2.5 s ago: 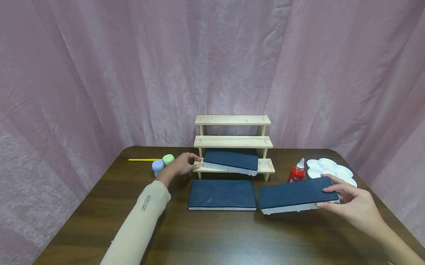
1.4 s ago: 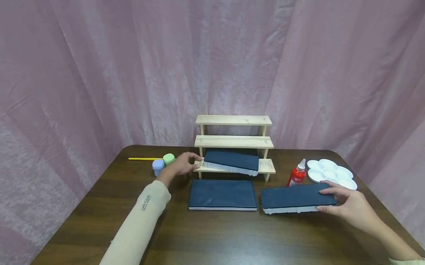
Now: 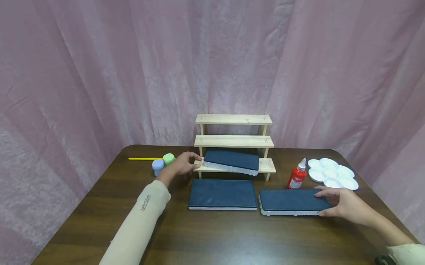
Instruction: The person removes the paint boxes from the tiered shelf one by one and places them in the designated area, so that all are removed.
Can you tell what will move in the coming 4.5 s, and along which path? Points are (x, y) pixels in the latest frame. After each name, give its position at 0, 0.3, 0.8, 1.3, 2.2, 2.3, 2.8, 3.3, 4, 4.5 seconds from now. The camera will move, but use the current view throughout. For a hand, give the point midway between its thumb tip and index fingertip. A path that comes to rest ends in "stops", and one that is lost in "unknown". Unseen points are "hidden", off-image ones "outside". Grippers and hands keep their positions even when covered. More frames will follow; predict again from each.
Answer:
right hand: (312, 204) (311, 206) (312, 199) (298, 198) (271, 183) (268, 181) (260, 173) (252, 167) (246, 166) (246, 167)

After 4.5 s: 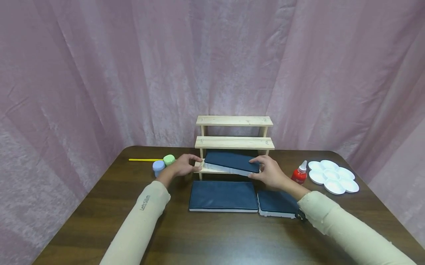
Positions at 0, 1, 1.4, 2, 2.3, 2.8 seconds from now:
dark blue lidded paint box: (232, 163) (236, 163) (237, 163) (241, 166) (241, 168) (242, 171)
right hand: (247, 169) (251, 166) (253, 165) (258, 169) (260, 171) (261, 173)

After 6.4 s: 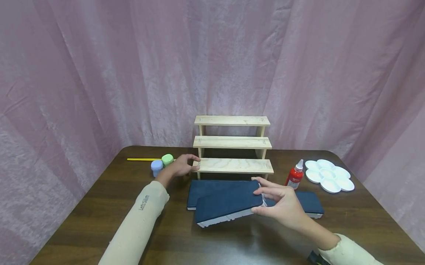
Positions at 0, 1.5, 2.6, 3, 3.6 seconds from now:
dark blue lidded paint box: (230, 203) (227, 214) (229, 218) (229, 219) (227, 221)
right hand: (251, 200) (248, 206) (250, 213) (250, 215) (248, 222)

